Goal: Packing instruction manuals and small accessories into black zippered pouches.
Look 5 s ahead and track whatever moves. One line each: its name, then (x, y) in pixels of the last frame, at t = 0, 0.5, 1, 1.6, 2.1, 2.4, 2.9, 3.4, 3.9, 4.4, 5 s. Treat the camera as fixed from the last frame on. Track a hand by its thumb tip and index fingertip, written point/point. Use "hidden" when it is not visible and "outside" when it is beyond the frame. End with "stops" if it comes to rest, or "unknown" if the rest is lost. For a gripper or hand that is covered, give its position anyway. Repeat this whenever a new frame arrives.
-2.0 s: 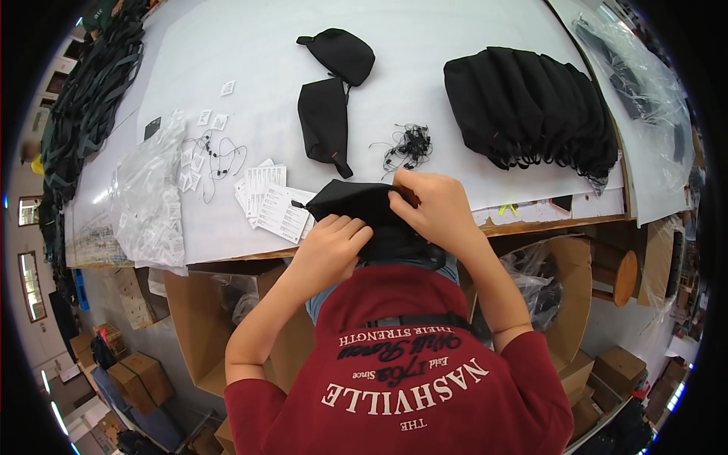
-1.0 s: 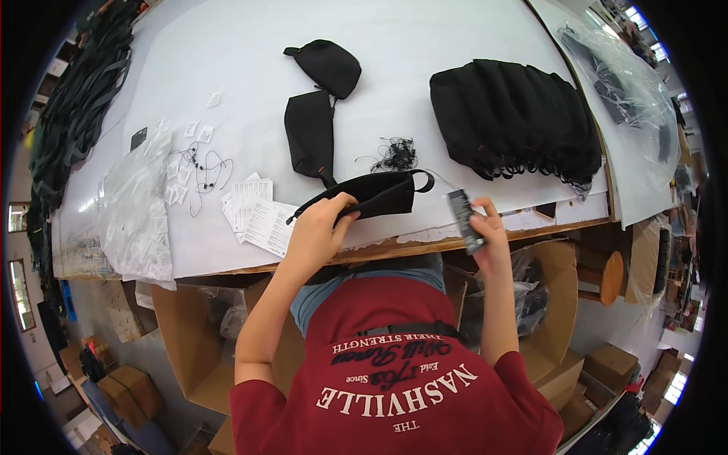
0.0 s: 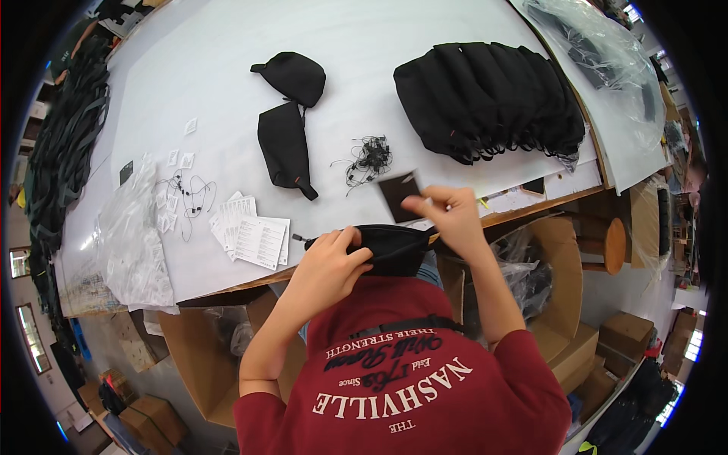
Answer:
black zippered pouch: (384, 250) (370, 262) (362, 261) (358, 258) (370, 262) (379, 257) (378, 251) (331, 226) (332, 223) (337, 217) (335, 245)
small white desiccant packet: (187, 160) (187, 160) (184, 161) (283, 174) hidden hidden hidden hidden hidden hidden hidden
left hand: (366, 268)/(364, 257) (344, 252)/(344, 244) (204, 159)/(196, 151) (269, 181)/(269, 171) (368, 268)/(363, 245) (357, 256)/(355, 244) (347, 256)/(349, 243) (359, 247)/(368, 229) (371, 249)/(376, 235) (343, 227)/(319, 207) (327, 240)/(330, 224)
right hand: (412, 198)/(421, 206) (389, 262)/(387, 259) (395, 258)/(382, 251) (395, 260)/(381, 255) (394, 262)/(382, 258) (409, 231)/(402, 222) (410, 242)/(404, 224) (391, 240)/(378, 220) (387, 248)/(376, 223) (386, 245)/(376, 224) (369, 217)/(350, 202)

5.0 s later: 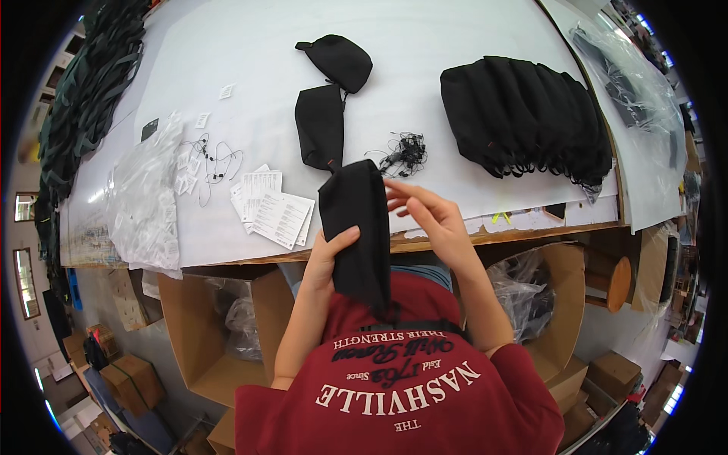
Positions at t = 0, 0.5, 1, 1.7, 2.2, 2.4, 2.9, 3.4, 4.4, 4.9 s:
black zippered pouch: (358, 233) (369, 246) (363, 255) (342, 262) (310, 236) (309, 233) (329, 222) (386, 220) (613, 132) (604, 134)
left hand: (353, 227)/(356, 212) (368, 232)/(373, 222) (354, 213)/(366, 200) (345, 196)/(358, 194) (299, 165)/(317, 167) (295, 163)/(319, 162) (292, 180)/(316, 170) (337, 239)/(305, 204) (366, 243)/(373, 246) (362, 240)/(366, 240)
right hand: (401, 211)/(383, 193) (400, 202)/(404, 194) (396, 213)/(399, 203) (374, 236)/(378, 227) (355, 288)/(359, 279) (360, 290)/(364, 279) (375, 300)/(366, 253) (418, 243)/(415, 215) (606, 140)/(609, 137) (590, 151)/(586, 154)

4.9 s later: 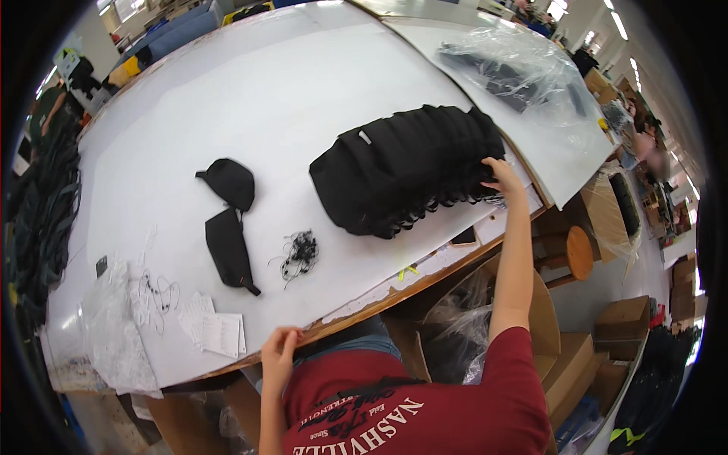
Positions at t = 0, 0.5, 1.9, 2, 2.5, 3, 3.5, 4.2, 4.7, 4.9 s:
black and white instruction tag: (221, 333) (228, 328) (261, 340) (261, 340) (266, 349) (274, 357) (293, 351) (308, 330) (294, 337) (297, 344)
black tag string: hidden hidden (263, 324) (264, 323) (270, 324) (272, 337) (281, 335) (310, 312) (298, 321) (305, 324)
left hand: (292, 332)/(296, 331) (221, 327)/(195, 317) (262, 334)/(255, 331) (263, 334)/(256, 331) (249, 340)/(259, 335) (267, 337)/(272, 338) (274, 326)/(276, 328) (304, 332)/(294, 319) (291, 327)/(289, 324) (292, 328)/(286, 323)
right hand: (484, 160)/(484, 164) (325, 275)/(323, 269) (268, 328)/(260, 316) (269, 328)/(260, 316) (274, 327)/(271, 319) (276, 344)/(274, 337) (280, 333)/(289, 341) (311, 278)/(311, 293) (303, 317)/(300, 319) (306, 329)/(305, 325)

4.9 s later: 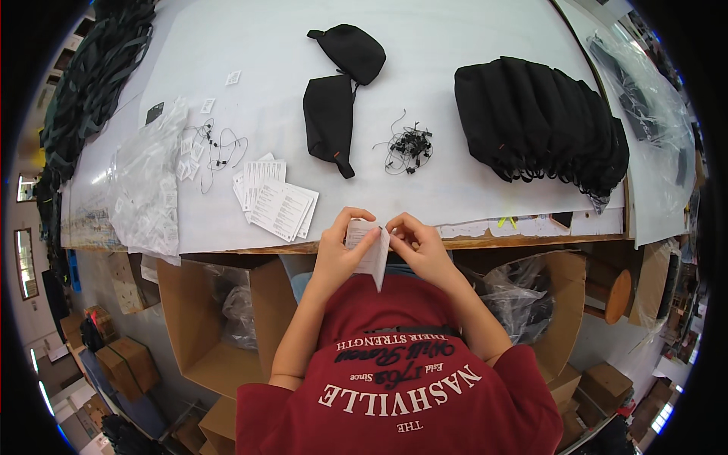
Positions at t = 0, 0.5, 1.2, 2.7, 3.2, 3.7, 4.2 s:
black and white instruction tag: (369, 250) (369, 256) (364, 263) (385, 269) (385, 218) (367, 253) (364, 227)
black tag string: (389, 232) (385, 235) (380, 243) (378, 243) (404, 211) (373, 225) (378, 236)
black zippered pouch: (329, 119) (329, 119) (329, 119) (329, 119) (337, 134) (347, 179) (334, 185)
left hand: (375, 231)/(368, 223) (372, 241)/(367, 234) (373, 246)/(366, 241) (374, 239)/(371, 239) (362, 185)/(356, 184) (356, 234)/(358, 227) (323, 232)/(321, 230)
right hand: (388, 238)/(388, 233) (391, 242)/(391, 237) (386, 251)/(389, 248) (386, 248)/(384, 251) (401, 223)/(400, 224) (376, 238)/(373, 229) (405, 229)/(412, 222)

